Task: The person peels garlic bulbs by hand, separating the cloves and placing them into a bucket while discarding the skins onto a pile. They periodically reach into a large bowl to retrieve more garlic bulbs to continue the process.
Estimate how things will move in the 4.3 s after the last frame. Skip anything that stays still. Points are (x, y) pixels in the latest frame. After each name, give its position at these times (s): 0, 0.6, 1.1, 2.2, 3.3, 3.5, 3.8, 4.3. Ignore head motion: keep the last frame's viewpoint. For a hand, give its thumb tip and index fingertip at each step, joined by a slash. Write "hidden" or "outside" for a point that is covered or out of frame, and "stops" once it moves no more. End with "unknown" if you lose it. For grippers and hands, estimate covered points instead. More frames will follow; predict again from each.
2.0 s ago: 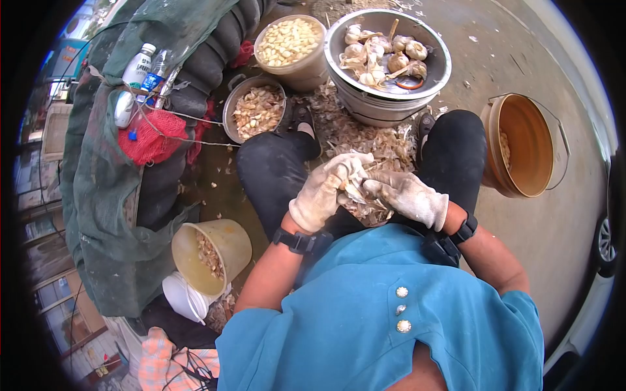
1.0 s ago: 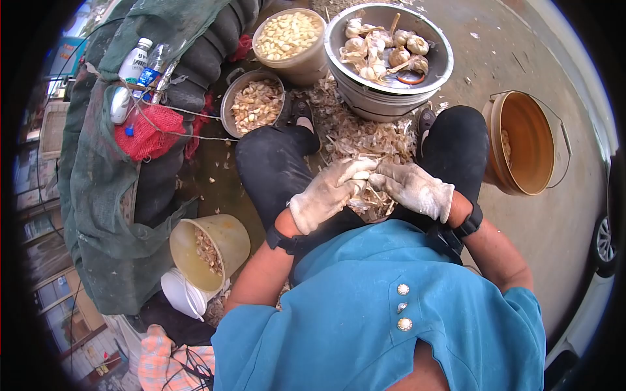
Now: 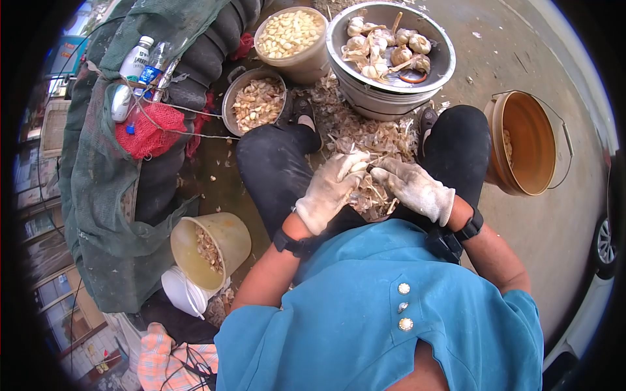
garlic clove with papery skin: (361, 168) (362, 168) (356, 166) (355, 168) (372, 182) (372, 185) (370, 184) (364, 188)
left hand: (358, 180)/(367, 161) (361, 173)/(369, 152) (356, 170)/(364, 153) (353, 173)/(365, 152) (381, 195)/(377, 149) (374, 200)/(377, 151) (362, 200)/(373, 149) (359, 195)/(375, 158)
right hand: (378, 174)/(375, 170) (380, 175)/(379, 182) (380, 173)/(379, 175) (378, 187)/(373, 183) (383, 164)/(378, 179) (383, 168)/(375, 183) (383, 166)/(366, 188) (376, 174)/(366, 188)

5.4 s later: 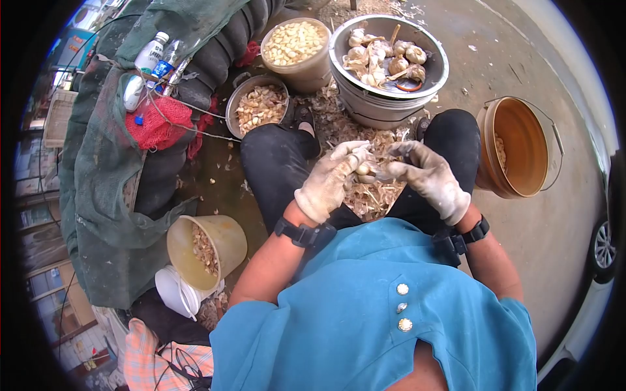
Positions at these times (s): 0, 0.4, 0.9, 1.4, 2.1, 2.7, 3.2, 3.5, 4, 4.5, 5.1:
garlic clove with papery skin: (363, 164) (362, 157) (381, 162) (374, 157) (370, 163) (371, 163) (368, 159) (360, 162) (362, 161) (370, 176) (356, 169)
small dark knife: (396, 158) (380, 160) (397, 158) (388, 161) (381, 169) hidden hidden hidden hidden hidden hidden
left hand: (358, 155)/(368, 145) (360, 163)/(373, 164) (374, 169)/(379, 164) (374, 162)/(379, 154) (369, 161)/(377, 161) (361, 160)/(375, 158) (363, 161)/(375, 162) (350, 149)/(368, 150) (359, 168)/(364, 151) (365, 181)/(373, 165) (354, 172)/(363, 159)
right hand: (395, 165)/(391, 153) (370, 165)/(373, 170) (387, 163)/(387, 179) (393, 170)/(389, 167) (385, 177)/(378, 180) (383, 172)/(371, 172) (377, 168)/(366, 168) (375, 176)/(370, 179) (382, 171)/(383, 166) (378, 182)/(380, 179) (376, 184)/(380, 184)

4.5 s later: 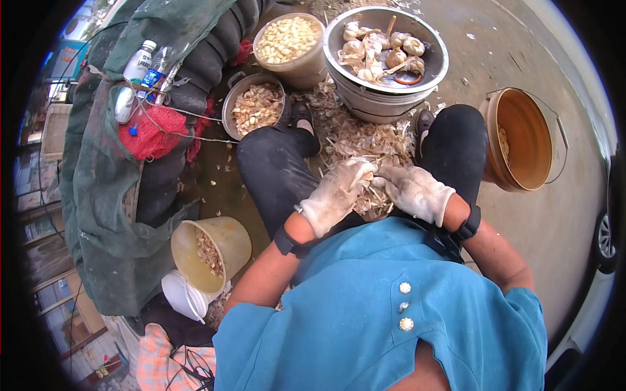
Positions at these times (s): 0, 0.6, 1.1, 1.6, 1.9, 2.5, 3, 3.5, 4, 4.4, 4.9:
garlic clove with papery skin: (371, 178) (356, 172) (363, 181) (360, 184) (357, 179) (361, 176) (370, 182) (377, 182) (392, 166) (465, 126) hidden
small dark knife: hidden hidden hidden hidden hidden (376, 160) (378, 160) (384, 158) (458, 135) (500, 123) (534, 114)
left hand: (365, 183)/(373, 166) (354, 175)/(363, 161) (360, 184)/(367, 173) (361, 189)/(371, 179) (352, 181)/(365, 171) (366, 185)/(370, 188) (365, 198)/(375, 191) (368, 189)/(379, 194) (357, 179)/(365, 182) (370, 166)/(375, 164) (379, 148)/(381, 143)
right hand: (379, 184)/(381, 180) (377, 186)/(381, 185) (376, 190)/(385, 185) (379, 188)/(380, 186) (376, 198)/(367, 191) (364, 170)/(374, 172) (372, 169)/(376, 176) (377, 170)/(375, 179) (402, 148)/(394, 171) (480, 115)/(466, 127) (529, 111)/(525, 120)

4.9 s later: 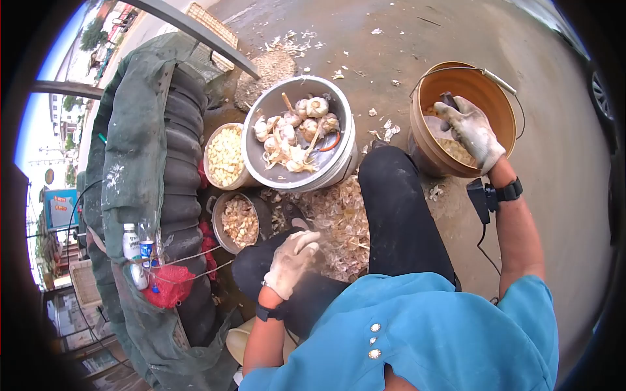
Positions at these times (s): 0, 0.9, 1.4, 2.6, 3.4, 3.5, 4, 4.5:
small dark knife: (449, 102) (354, 61) (348, 68) (321, 69) (303, 76) (302, 76) (297, 74) (287, 67)
single peeled garlic clove: (344, 67) (344, 67) (344, 67) (344, 67) (304, 78) (302, 78) (293, 81) (296, 76)
left hand: (315, 249)/(318, 239) (245, 147)/(240, 152) (254, 131)/(255, 135) (254, 131)/(255, 140) (259, 142)/(249, 143) (257, 140)/(249, 145) (255, 144)/(252, 142) (251, 141)/(256, 137)
right hand: (440, 106)/(445, 116) (348, 65)/(355, 73) (346, 73)/(352, 71) (319, 73)/(324, 72) (305, 77)/(305, 74) (303, 79)/(304, 75) (293, 79)/(300, 83) (286, 68)/(286, 74)

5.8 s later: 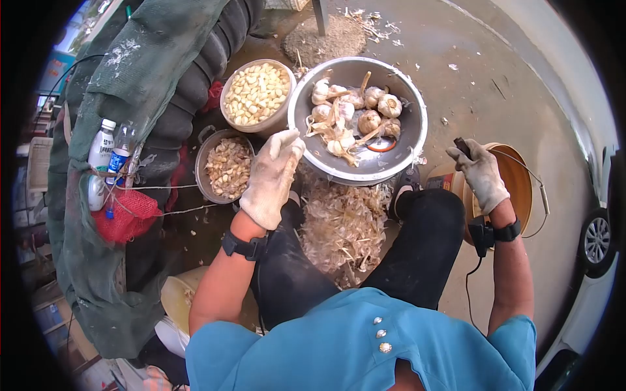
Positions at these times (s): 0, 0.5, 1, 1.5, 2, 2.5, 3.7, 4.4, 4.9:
small dark knife: (462, 147) hidden hidden hidden hidden (361, 96) (352, 103) (356, 99) (351, 106)
garlic bulb with stem: (340, 145) (340, 145) (331, 127) (335, 132) (333, 116) (331, 107) (323, 112) (322, 116) (326, 117)
left hand: (300, 152)/(297, 139) (300, 134)/(301, 130) (301, 127)/(303, 125) (315, 116)/(336, 114) (312, 109)/(329, 107) (322, 109)/(322, 99) (304, 99)/(317, 94) (319, 107)/(331, 103) (310, 101)/(322, 106)
right hand: (453, 153)/(453, 152) (340, 142)/(350, 129) (338, 113)/(345, 122) (350, 117)/(351, 123) (337, 118)/(344, 106) (348, 102)/(346, 100) (337, 116)/(335, 104) (354, 101)/(350, 106) (335, 114)/(336, 103)

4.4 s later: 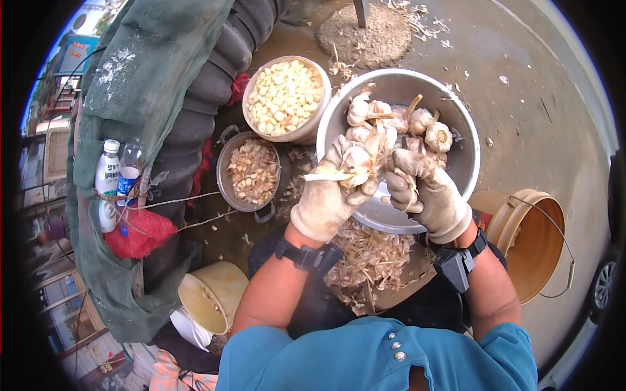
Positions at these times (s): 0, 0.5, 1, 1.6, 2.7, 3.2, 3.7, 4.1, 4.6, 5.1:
small dark knife: (405, 156) (396, 160) (396, 158) (417, 139) (379, 161) (356, 225) (342, 311) (347, 330) (348, 335) (364, 318)
garlic bulb with stem: (358, 162) (362, 165) (350, 171) (358, 172) (323, 163) (338, 244) (326, 315) (330, 332) (333, 334) (325, 331)
left hand: (355, 155)/(370, 150) (343, 151)/(359, 148) (368, 181)/(343, 143) (355, 156)/(368, 162) (326, 157)/(338, 153) (337, 232)/(354, 230) (329, 299)/(339, 310) (324, 323)/(334, 324) (326, 336)/(338, 330) (323, 336)/(328, 323)
right hand: (402, 159)/(396, 163) (374, 173)/(378, 147) (385, 179)/(368, 179) (414, 143)/(402, 131) (363, 172)/(365, 158) (340, 234)/(341, 219) (332, 324)/(329, 297) (337, 340)/(333, 308) (343, 343)/(335, 320) (361, 334)/(364, 307)

